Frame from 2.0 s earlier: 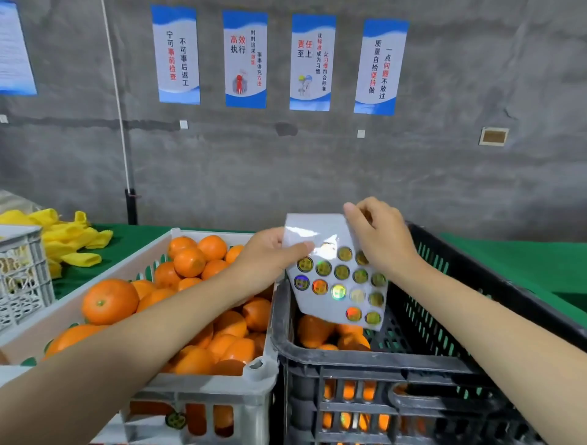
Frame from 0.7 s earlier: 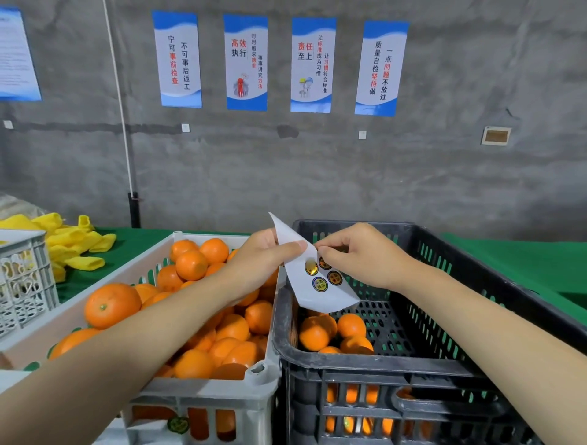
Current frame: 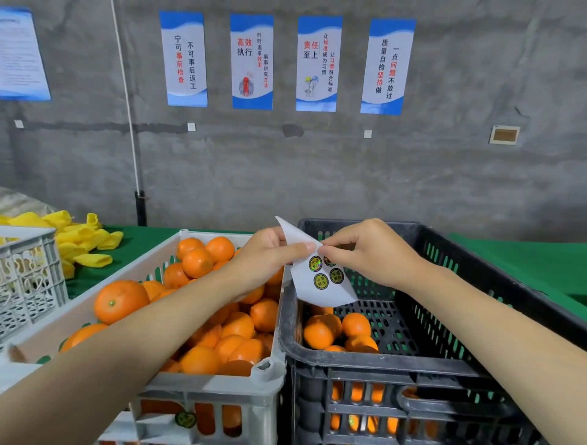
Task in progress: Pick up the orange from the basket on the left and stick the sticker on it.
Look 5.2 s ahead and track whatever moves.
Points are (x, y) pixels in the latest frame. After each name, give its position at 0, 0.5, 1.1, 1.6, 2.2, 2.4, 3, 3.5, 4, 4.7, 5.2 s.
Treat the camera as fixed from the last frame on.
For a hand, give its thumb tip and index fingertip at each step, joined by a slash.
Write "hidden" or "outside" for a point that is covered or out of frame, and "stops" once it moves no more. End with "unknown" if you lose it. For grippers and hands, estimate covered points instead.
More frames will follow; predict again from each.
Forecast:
white sticker sheet: (317, 269) (317, 264) (347, 305) (348, 297) (337, 310) (341, 319) (341, 324) (344, 312) (340, 309) (346, 328) (347, 313)
orange: hidden hidden hidden hidden hidden hidden hidden (266, 263) (280, 267) (278, 270) (285, 262)
round sticker: hidden hidden (326, 218) (322, 219) (294, 256) (289, 269) (296, 278) (313, 243) (302, 238) (283, 242) hidden
left hand: (312, 243)/(318, 242) (303, 238)/(308, 237) (330, 281)/(336, 279) (324, 270)/(328, 276) (233, 280)/(237, 272) (206, 320)/(206, 295) (224, 343)/(210, 316) (277, 257)/(269, 236) (272, 226)/(280, 258) (276, 224)/(293, 261) (294, 242)/(298, 243)
right hand: (320, 247)/(312, 249) (324, 236)/(320, 254) (333, 215)/(335, 229) (329, 215)/(333, 226) (297, 252)/(310, 254) (290, 260)/(299, 261) (296, 268)/(302, 278) (316, 237)/(318, 246) (306, 234)/(308, 238) (288, 266)/(278, 247) (328, 235)/(341, 258)

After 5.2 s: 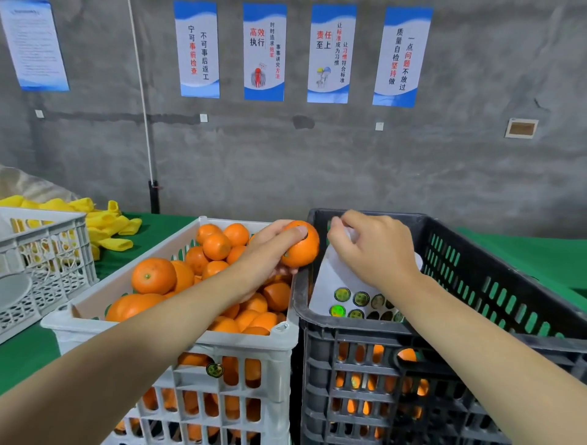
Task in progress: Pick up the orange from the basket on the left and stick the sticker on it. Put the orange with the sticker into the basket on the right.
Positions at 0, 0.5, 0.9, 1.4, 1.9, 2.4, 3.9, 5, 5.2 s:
white sticker sheet: (353, 289) (366, 274) (346, 267) (340, 248) (309, 229) (305, 244) (342, 298) (343, 295) (342, 292)
orange: (299, 244) (332, 272) hidden hidden hidden hidden hidden hidden hidden
round sticker: hidden hidden hidden hidden hidden hidden (299, 252) (305, 237) (302, 232)
left hand: (307, 226)/(311, 228) (349, 287)/(352, 249) (322, 248)/(304, 215) (312, 235)/(304, 245) (300, 222)/(305, 243) (304, 239)/(308, 248) (256, 288)/(260, 282) (288, 264)/(276, 234) (296, 265)/(285, 226)
right hand: (338, 220)/(349, 241) (367, 200)/(369, 221) (362, 194)/(366, 224) (361, 196)/(366, 200) (309, 239)/(317, 238) (314, 240)/(314, 250) (305, 244)/(310, 248) (310, 231)/(316, 241) (311, 228)/(321, 245)

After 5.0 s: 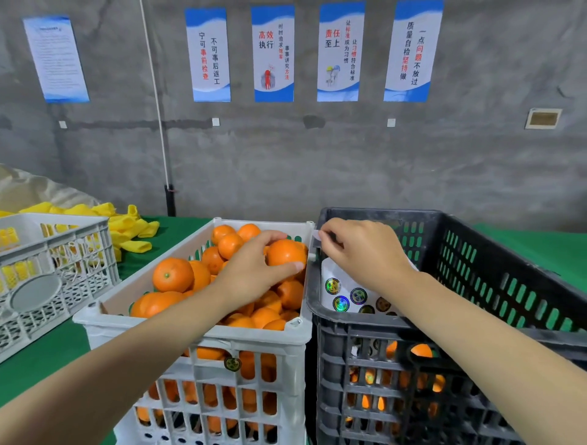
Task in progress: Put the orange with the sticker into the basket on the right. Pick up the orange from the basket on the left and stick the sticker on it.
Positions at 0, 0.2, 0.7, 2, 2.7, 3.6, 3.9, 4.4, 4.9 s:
white sticker sheet: (356, 292) (355, 288) (359, 302) (353, 259) (344, 271) (335, 274) (338, 274) (334, 274) (338, 278)
orange: (285, 258) (293, 251) (289, 244) hidden hidden hidden hidden hidden hidden
round sticker: (316, 235) (314, 230) (298, 236) hidden hidden hidden hidden hidden hidden
left hand: (301, 262)/(289, 232) (308, 262)/(297, 225) (302, 251)/(290, 217) (334, 241)/(338, 249) (330, 240)/(341, 253) (319, 235)/(326, 257) (316, 229)/(313, 256) (318, 226)/(315, 250) (320, 233)/(318, 255)
right hand: (322, 229)/(328, 239) (322, 226)/(333, 243) (310, 257)/(296, 246) (359, 199)/(368, 214) (333, 233)/(328, 232) (323, 246)/(329, 258) (328, 241)/(336, 256) (324, 241)/(337, 261) (330, 246)/(342, 264)

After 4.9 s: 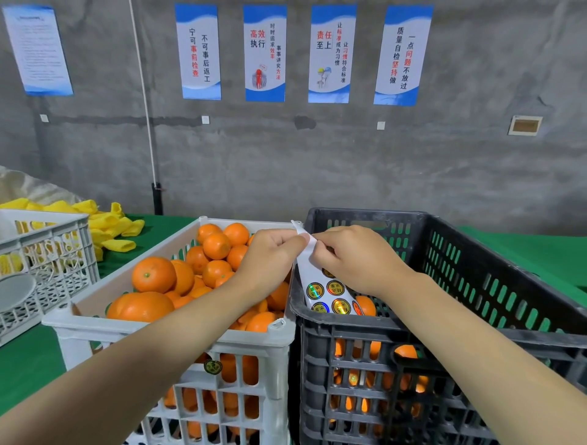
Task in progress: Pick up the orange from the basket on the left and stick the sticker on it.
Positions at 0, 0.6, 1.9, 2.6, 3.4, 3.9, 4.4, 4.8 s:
white sticker sheet: (323, 278) (327, 270) (330, 271) (340, 285) (338, 290) (343, 282) (340, 288) (345, 297)
orange: hidden hidden hidden hidden hidden (266, 235) (297, 244) (297, 246)
round sticker: hidden hidden (329, 220) (320, 223) (300, 241) (316, 226) (304, 227) (299, 232)
left hand: (306, 232)/(304, 255) (302, 233)/(304, 219) (302, 238)/(307, 227) (316, 248)/(324, 257) (241, 308)/(228, 286) (259, 216)/(269, 230) (288, 226)/(304, 225) (291, 223)/(302, 228)
right hand: (315, 246)/(327, 264) (316, 238)/(313, 237) (336, 217)/(331, 226) (327, 221)/(328, 229) (307, 235)/(306, 240) (320, 222)/(322, 230) (315, 227)/(316, 237) (313, 250)/(300, 235)

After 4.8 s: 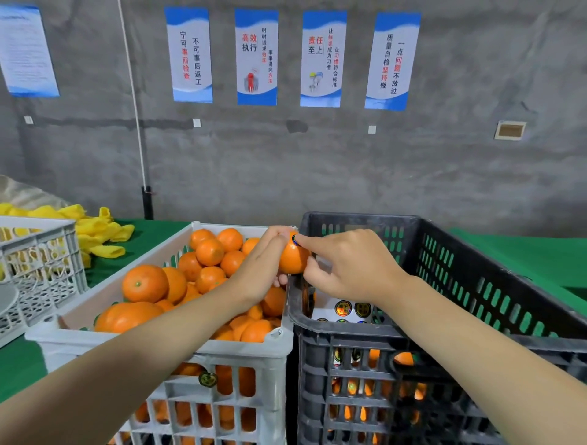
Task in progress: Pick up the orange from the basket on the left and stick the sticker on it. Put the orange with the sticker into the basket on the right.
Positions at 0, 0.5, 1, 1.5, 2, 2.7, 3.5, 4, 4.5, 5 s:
white sticker sheet: (343, 305) (363, 295) (367, 276) (348, 269) (340, 250) (316, 271) (339, 294) (351, 293) (351, 297) (404, 274)
orange: (293, 252) (290, 240) (327, 280) hidden hidden hidden hidden hidden hidden hidden
round sticker: hidden hidden hidden hidden hidden hidden (309, 222) (309, 242) (299, 260) (330, 225)
left hand: (286, 229)/(298, 234) (307, 237)/(301, 212) (334, 294)/(345, 254) (320, 264)/(317, 251) (306, 243)/(303, 255) (291, 244)/(305, 240) (309, 260)/(321, 262) (260, 295)/(272, 288) (254, 339)/(264, 319) (302, 257)/(284, 232)
right hand: (310, 257)/(296, 242) (358, 223)/(376, 249) (389, 196)/(389, 224) (375, 190)/(372, 211) (364, 196)/(373, 183) (308, 240)/(303, 245) (321, 220)/(320, 228) (313, 236)/(313, 242) (303, 248)/(303, 256) (339, 221)/(350, 236)

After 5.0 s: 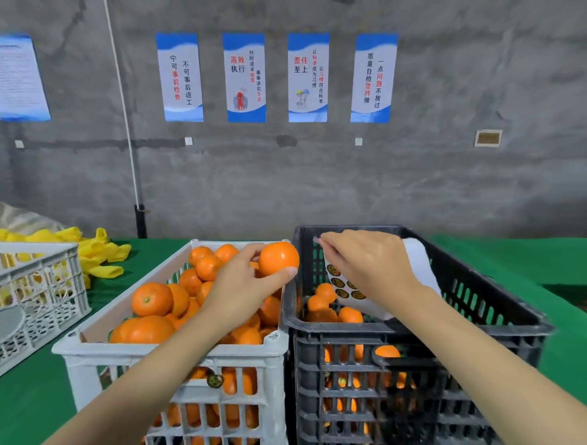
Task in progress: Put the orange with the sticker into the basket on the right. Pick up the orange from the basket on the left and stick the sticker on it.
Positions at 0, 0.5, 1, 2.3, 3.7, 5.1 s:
white sticker sheet: (381, 280) (393, 288) (405, 276) (347, 296) (331, 297) (335, 306)
orange: (278, 261) (314, 285) (307, 280) hidden hidden hidden
round sticker: (316, 240) (325, 263) (317, 271) hidden hidden hidden
left hand: (294, 269)/(277, 248) (331, 294)/(319, 275) (321, 289)/(316, 269) (325, 294)/(333, 288) (308, 285)/(316, 285) (186, 336)/(165, 325)
right hand: (324, 237)/(334, 249) (336, 260)/(338, 262) (326, 289)/(322, 291) (328, 240)/(348, 265) (323, 263)/(320, 268) (311, 273)/(309, 278)

